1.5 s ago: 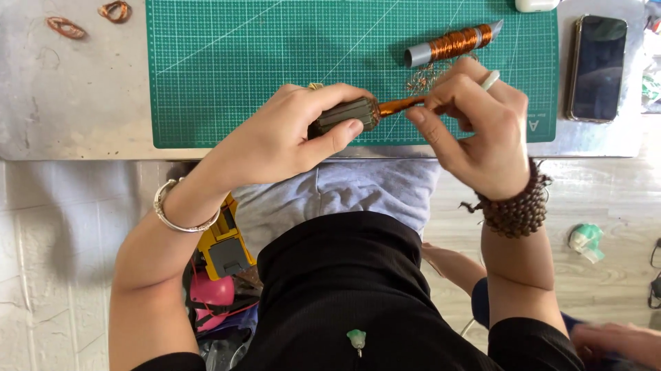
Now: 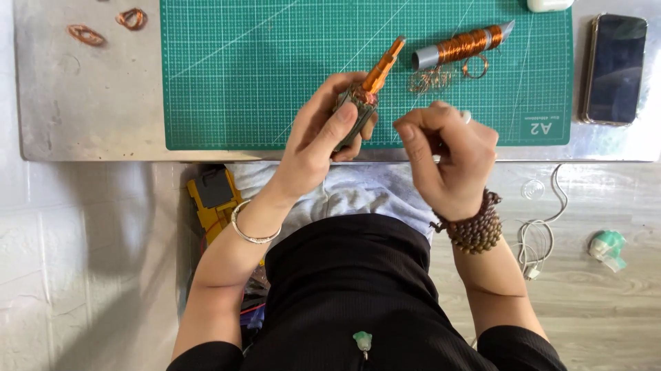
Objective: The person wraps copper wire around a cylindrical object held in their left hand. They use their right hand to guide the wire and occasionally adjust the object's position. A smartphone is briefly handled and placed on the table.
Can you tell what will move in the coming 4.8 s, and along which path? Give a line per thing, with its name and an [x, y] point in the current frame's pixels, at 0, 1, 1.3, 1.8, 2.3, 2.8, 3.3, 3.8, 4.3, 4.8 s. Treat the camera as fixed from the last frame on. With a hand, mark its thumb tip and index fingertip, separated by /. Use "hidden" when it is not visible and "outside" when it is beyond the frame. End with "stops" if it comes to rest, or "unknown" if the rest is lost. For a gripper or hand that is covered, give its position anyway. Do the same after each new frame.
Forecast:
motor armature with orange shaft: [357, 107] [373, 110] [369, 110] [376, 125] [354, 101] [368, 120] [364, 131] [357, 125] [331, 110] [340, 118]
loose strand of thin copper wire: [432, 80] [438, 79] [434, 83] [440, 79] [437, 106] [433, 109] [433, 108] [408, 107] [452, 97] [445, 105]
left hand: [353, 110]/[375, 83] [358, 118]/[386, 79] [359, 112]/[386, 73] [378, 135]/[399, 103] [358, 105]/[374, 73] [369, 125]/[389, 94] [373, 143]/[388, 119] [365, 135]/[369, 99] [334, 116]/[336, 82] [352, 130]/[347, 94]
right hand: [405, 122]/[406, 135] [424, 111]/[416, 123] [421, 105]/[413, 116] [441, 36]/[453, 51] [469, 100]/[469, 121] [402, 56]/[445, 50] [406, 65]/[443, 63] [411, 99]/[414, 116] [414, 138]/[410, 117] [389, 131]/[379, 137]

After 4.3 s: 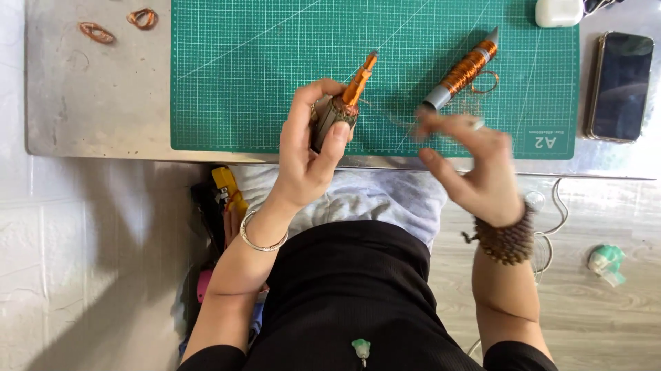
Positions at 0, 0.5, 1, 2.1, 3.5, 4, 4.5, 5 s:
motor armature with orange shaft: [339, 116] [348, 125] [364, 125] [371, 127] [377, 133] [379, 134] stops
loose strand of thin copper wire: [460, 108] [453, 117] [448, 117] [446, 118] stops
left hand: [342, 123]/[344, 89] [359, 137]/[355, 102] [372, 135]/[373, 98] [369, 141]/[379, 97] [371, 147]/[384, 102] [374, 147]/[392, 107] [384, 150]/[402, 106] [391, 143]/[403, 104]
right hand: [420, 148]/[417, 127] [396, 140]/[385, 146] [402, 145]/[392, 139] [387, 159]/[390, 140] [397, 162]/[393, 149] [401, 165]/[395, 152] [398, 173]/[389, 161] [393, 176]/[381, 163]

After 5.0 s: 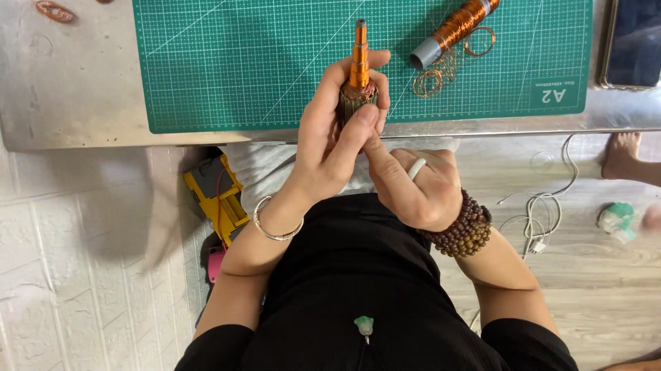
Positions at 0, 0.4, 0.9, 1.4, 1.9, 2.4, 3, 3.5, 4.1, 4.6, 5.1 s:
motor armature with orange shaft: [357, 102] [360, 93] [358, 90] [347, 85] [339, 79] [332, 76] [336, 78] [319, 47] outside outside outside
loose strand of thin copper wire: [435, 75] [434, 78] [432, 88] [427, 95] [424, 101] [414, 109] [411, 111] [402, 129] [358, 37] [368, 36] [368, 48]
left hand: [374, 106]/[385, 59] [350, 83]/[380, 46] [349, 75]/[368, 35] [335, 70]/[355, 30] [325, 65]/[343, 17] [316, 67]/[325, 19] [311, 66]/[329, 26] [303, 39]/[310, 2] outside outside outside
right hand: [383, 145]/[367, 130] [367, 145]/[364, 127] [367, 152]/[364, 134] [381, 148]/[373, 136] [379, 149]/[374, 145] [374, 143]/[366, 142] [373, 139]/[366, 137] [369, 156]/[353, 147] [358, 36]/[377, 68] [370, 39]/[394, 81] [370, 51]/[389, 89]

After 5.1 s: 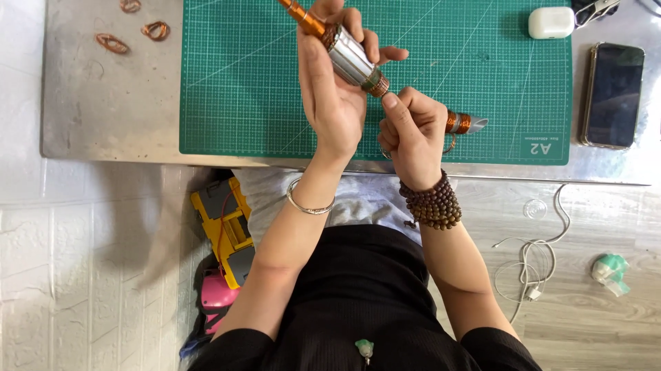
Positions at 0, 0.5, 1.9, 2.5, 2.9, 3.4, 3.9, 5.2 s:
motor armature with orange shaft: [348, 56] [353, 70] [381, 116] [362, 127] [365, 138] [368, 153] [373, 93] [364, 78]
loose strand of thin copper wire: [386, 96] [387, 111] [425, 95] [421, 124] [415, 127] [406, 129] [403, 94] [409, 84]
left hand: [318, 48]/[344, 11] [348, 61]/[351, 38] [368, 138]/[393, 103] [379, 140]/[387, 121] [373, 152]/[384, 137] [385, 163]/[388, 151] [380, 94]/[397, 66] [375, 74]/[383, 46]
right hand: [388, 98]/[402, 130] [388, 112]/[400, 140] [434, 92]/[438, 125] [426, 118]/[440, 130] [419, 127]/[430, 136] [409, 129]/[416, 135] [410, 73]/[406, 89] [419, 61]/[425, 84]

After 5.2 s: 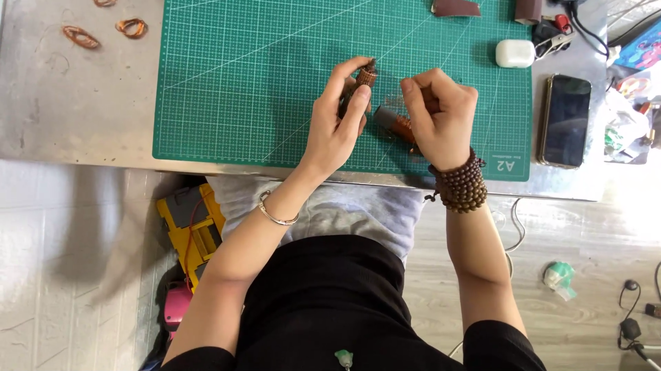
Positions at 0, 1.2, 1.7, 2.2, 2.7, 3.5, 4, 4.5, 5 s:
motor armature with orange shaft: [354, 93] [361, 123] [362, 121] [363, 125] [361, 128] [360, 152] [363, 128] [356, 115] [360, 117]
gray tube spool of copper wire: [403, 127] [412, 134] [421, 151] stops
loose strand of thin copper wire: [396, 101] [397, 108] [413, 97] [402, 101] [405, 100] [391, 112] [400, 112] [396, 126] [387, 132]
left hand: [366, 89]/[373, 64] [378, 121]/[387, 102] [381, 121]/[388, 103] [381, 124]/[389, 107] [381, 128]/[387, 108] [382, 153]/[383, 153] [378, 129]/[387, 105] [368, 113]/[376, 91] [367, 115]/[379, 91]
right hand: [406, 80]/[411, 102] [412, 97]/[437, 101] [393, 113]/[417, 105] [391, 105]/[418, 106] [390, 106]/[423, 108] [386, 137]/[418, 117] [406, 128]/[425, 132] [401, 136]/[398, 146] [393, 144]/[391, 156]

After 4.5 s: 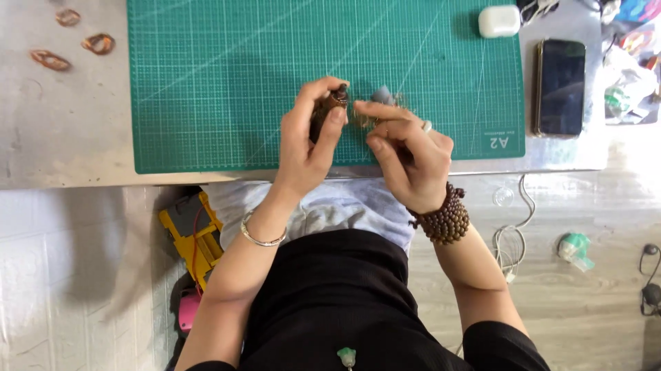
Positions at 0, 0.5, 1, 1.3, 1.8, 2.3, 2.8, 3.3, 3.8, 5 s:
motor armature with orange shaft: [326, 111] [332, 112] [341, 122] [342, 129] [347, 134] [347, 136] [350, 134] [331, 97] [314, 98] [303, 36]
loose strand of thin copper wire: [367, 118] [360, 126] [361, 127] [367, 131] [365, 155] [362, 158] [379, 130] [383, 118] [351, 138] [342, 86]
left hand: [337, 108]/[345, 84] [338, 110]/[349, 82] [336, 117]/[362, 90] [336, 124]/[365, 102] [340, 127]/[368, 115] [341, 127]/[368, 116] [352, 123]/[368, 124] [333, 80]/[347, 88] [298, 62]/[319, 70] [269, 6]/[289, 4]
right hand: [373, 128]/[373, 139] [367, 137]/[367, 150] [361, 155]/[361, 159] [360, 163]/[357, 163] [369, 168]/[367, 169] [365, 165]/[366, 165] [373, 152]/[371, 160] [347, 126]/[346, 128] [336, 151]/[329, 141] [348, 82]/[343, 44]

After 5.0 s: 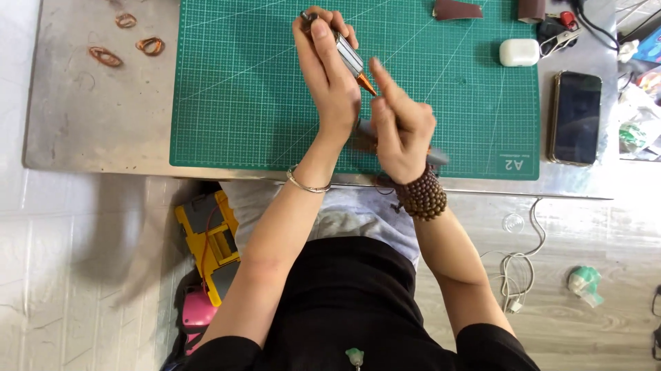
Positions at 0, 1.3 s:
loose strand of thin copper wire: [374, 100] [368, 83]
left hand: [319, 26]/[336, 25] [313, 38]/[334, 40]
right hand: [380, 96]/[379, 63] [372, 79]/[383, 102]

